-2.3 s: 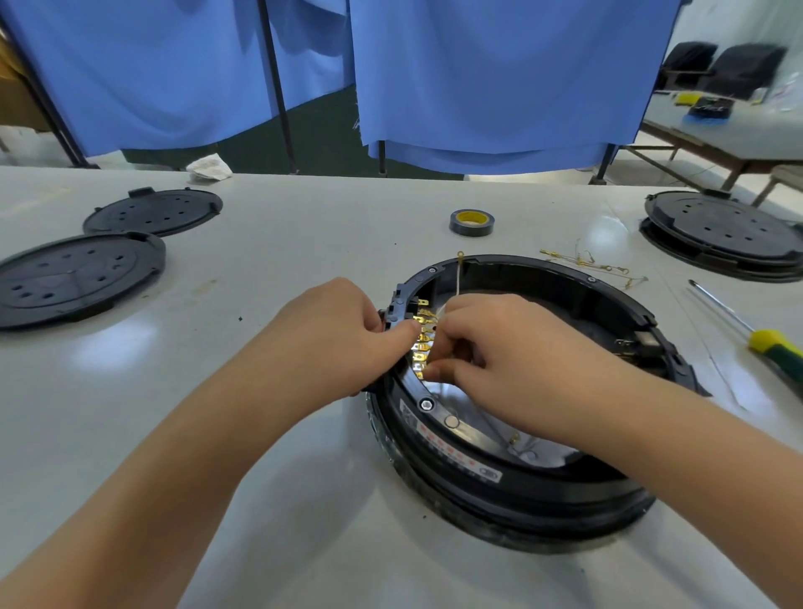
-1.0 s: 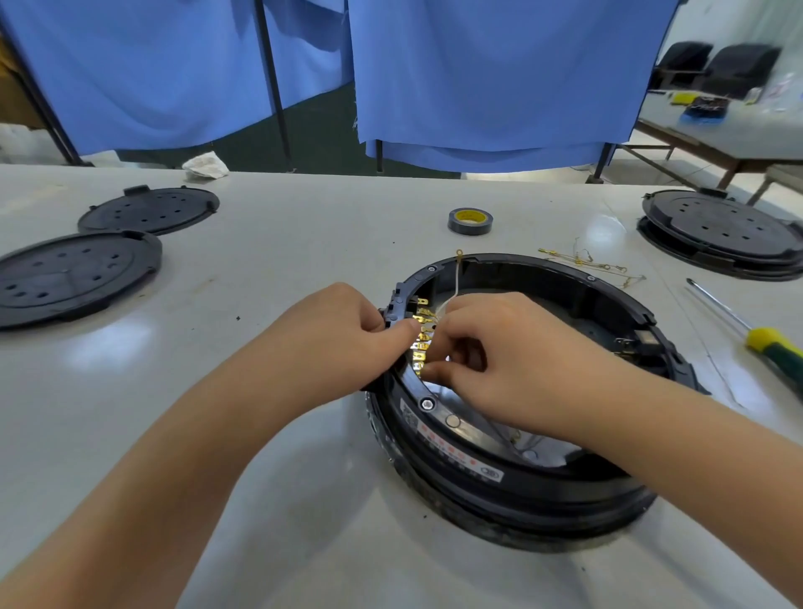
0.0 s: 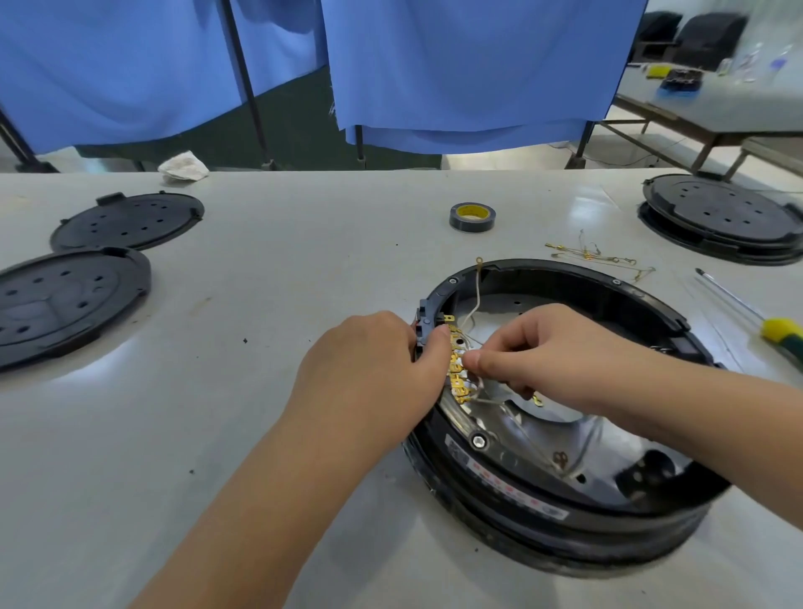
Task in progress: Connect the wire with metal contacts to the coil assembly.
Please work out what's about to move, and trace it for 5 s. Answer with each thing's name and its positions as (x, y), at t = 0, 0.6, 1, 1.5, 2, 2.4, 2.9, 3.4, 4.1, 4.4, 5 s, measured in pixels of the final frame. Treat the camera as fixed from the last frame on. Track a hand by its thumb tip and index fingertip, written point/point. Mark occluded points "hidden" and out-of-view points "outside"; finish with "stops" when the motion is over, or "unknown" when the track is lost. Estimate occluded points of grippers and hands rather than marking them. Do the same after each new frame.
round black coil assembly: (565, 412) (573, 420) (577, 424) (582, 425) (581, 427) (576, 424) (564, 404) (562, 402) (606, 393) stops
white wire with brass contacts: (499, 367) (501, 372) hidden hidden hidden hidden (516, 353) stops
short white wire with brass contacts: hidden hidden hidden hidden hidden hidden hidden hidden (625, 214) (530, 262) (524, 243)
left hand: (448, 318)/(394, 369) (443, 320)/(391, 369) (445, 321)/(382, 374) (430, 303)/(391, 361) (432, 306)/(397, 360) (430, 301)/(393, 360) (455, 289)/(448, 287) (452, 290)/(444, 286) (513, 256)/(493, 250) (530, 248)/(527, 253) (497, 236)/(487, 250)
right hand: (448, 352)/(479, 387) (443, 354)/(482, 387) (450, 350)/(487, 385) (462, 329)/(480, 354) (454, 332)/(464, 343) (453, 333)/(466, 336) (642, 229)/(633, 224) (631, 287)/(610, 289) (608, 211)/(602, 214) (524, 277)/(522, 265) (569, 287)/(564, 242)

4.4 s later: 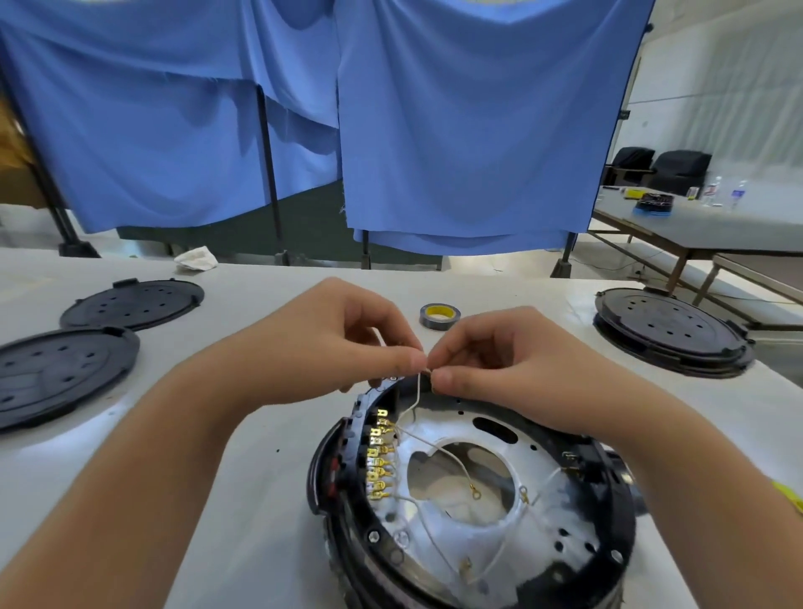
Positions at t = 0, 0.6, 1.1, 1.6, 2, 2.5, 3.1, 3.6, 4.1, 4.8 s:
short white wire with brass contacts: (428, 369) (418, 354) (421, 361) (435, 407) (408, 414) (408, 415) (412, 411) (420, 427) (422, 432) (414, 426)
left hand: (429, 358)/(424, 362) (399, 347)/(397, 357) (429, 371)/(437, 378) (383, 393)/(352, 407) (380, 388)/(339, 419) (384, 396)/(342, 421) stops
right hand: (423, 382)/(422, 371) (447, 394)/(440, 357) (422, 387)/(425, 368) (410, 429)/(413, 425) (386, 423)/(390, 416) (386, 424)/(393, 419) (392, 391)/(398, 415) (384, 411)/(398, 430) (384, 412)/(398, 431) (375, 402)/(386, 420)

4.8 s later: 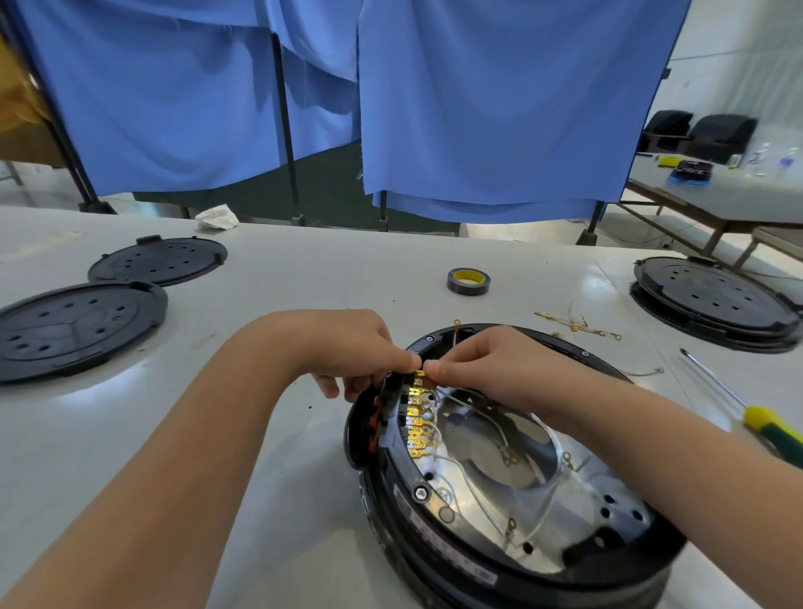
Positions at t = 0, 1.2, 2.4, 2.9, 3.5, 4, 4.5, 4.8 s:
long white wire with brass contacts: (636, 374) (600, 273) (450, 344) (453, 383) (444, 391) stops
left hand: (419, 355)/(379, 381) (449, 327)/(409, 341) (443, 348)/(434, 363) (411, 367)/(379, 381) (413, 375)/(372, 398) stops
right hand: (413, 362)/(424, 380) (600, 272)/(595, 282) (434, 349)/(424, 332) (430, 385)/(433, 385) (419, 396)/(421, 397) (416, 395)/(423, 395) (415, 397)/(431, 401) (417, 392)/(431, 396)

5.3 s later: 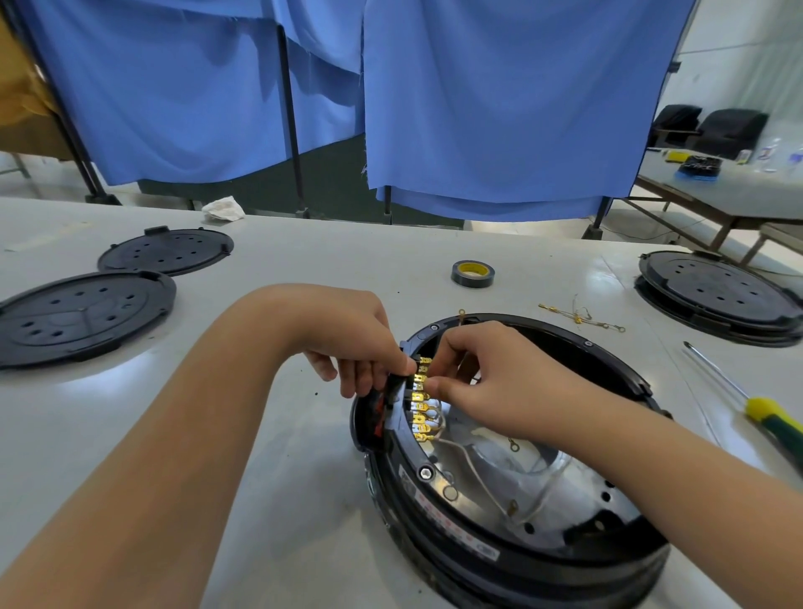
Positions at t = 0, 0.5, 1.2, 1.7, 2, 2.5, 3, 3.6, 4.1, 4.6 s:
round black coil assembly: (514, 452) (513, 454) (513, 453) (509, 458) (518, 454) (519, 446) (517, 442) (521, 439) (531, 438) (531, 438)
long white wire with brass contacts: (457, 372) (463, 376) (460, 377) (456, 381) (501, 422) stops
bent white wire with brass contacts: hidden hidden hidden hidden hidden (577, 314) (577, 314) (574, 312) (571, 246) (486, 319)
left hand: (416, 362)/(378, 384) (416, 362)/(378, 383) (416, 364)/(378, 385) (412, 364)/(376, 387) (423, 348)/(384, 365) (449, 325)/(459, 314) (449, 323)/(462, 314) (452, 324)/(462, 312) (496, 300)/(489, 298) (484, 302)/(482, 314)
right hand: (417, 382)/(427, 384) (418, 381)/(426, 385) (416, 383)/(422, 385) (414, 382)/(418, 382) (501, 289)/(503, 290) (592, 318)/(586, 301) (584, 326)/(585, 311) (581, 312)/(575, 318) (542, 271)/(545, 279) (508, 292)/(535, 325)

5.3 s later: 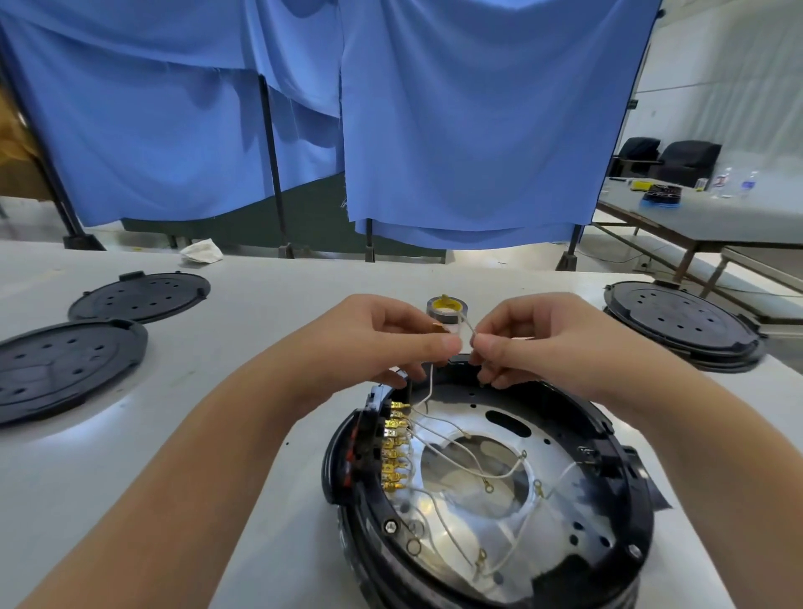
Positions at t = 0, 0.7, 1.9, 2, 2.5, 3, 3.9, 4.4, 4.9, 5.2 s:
round black coil assembly: (492, 485) (492, 485) (492, 485) (492, 485) (487, 494) (483, 497) (484, 502) stops
bent white wire with brass contacts: (465, 324) (465, 353) (472, 381) (474, 382) (446, 429) (418, 453) (415, 457) (414, 455) stops
left hand: (466, 341)/(458, 347) (449, 369)/(444, 379) (453, 416)/(447, 426) (451, 413)/(449, 428) (392, 391)/(361, 414) (390, 424)/(349, 452) stops
right hand: (467, 343)/(470, 351) (484, 373)/(487, 381) (435, 400)/(444, 392) (437, 400)/(444, 392) (417, 409)/(413, 430) (397, 443)/(406, 451) (391, 443)/(400, 454) (388, 440)/(396, 453) (389, 441)/(397, 452) (396, 429)/(405, 425)

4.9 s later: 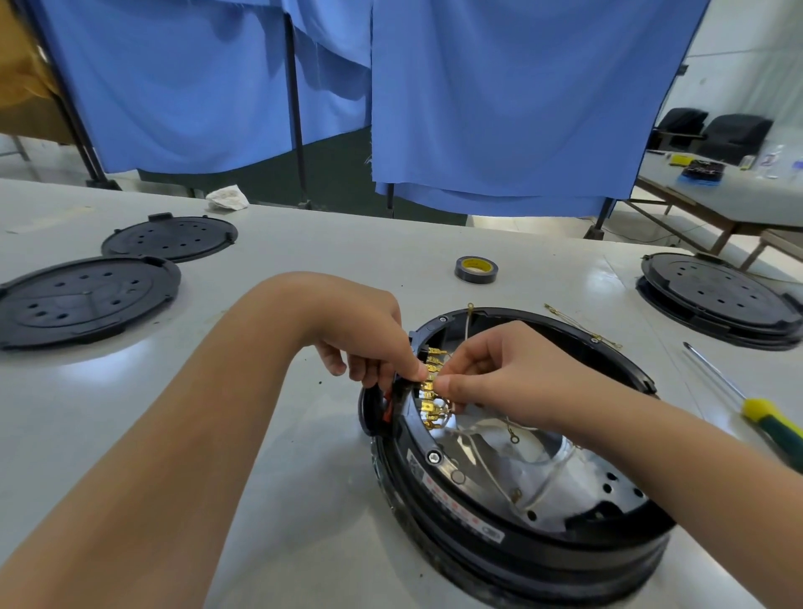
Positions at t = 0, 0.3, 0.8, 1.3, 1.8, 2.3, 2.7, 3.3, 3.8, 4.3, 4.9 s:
bent white wire with brass contacts: (453, 397) (451, 392) (451, 404) (452, 404) (451, 403) (448, 401) (449, 401) (475, 381) (482, 374) (499, 372) (499, 387)
left hand: (428, 370)/(387, 384) (427, 369)/(386, 385) (426, 369)/(382, 388) (427, 371)/(386, 392) (428, 387)/(384, 415) (428, 388)/(382, 413) (430, 388)/(384, 414) (435, 380)/(387, 386) (448, 378)/(466, 378) (492, 377)/(493, 381) (513, 376)/(495, 381)
right hand: (427, 383)/(434, 394) (438, 369)/(445, 367) (428, 420)/(434, 417) (427, 415)/(448, 418) (424, 418)/(444, 418) (423, 419)/(441, 422) (419, 418)/(437, 419) (483, 366)/(483, 382) (495, 376)/(492, 382) (525, 382)/(510, 363) (592, 325)/(591, 323)

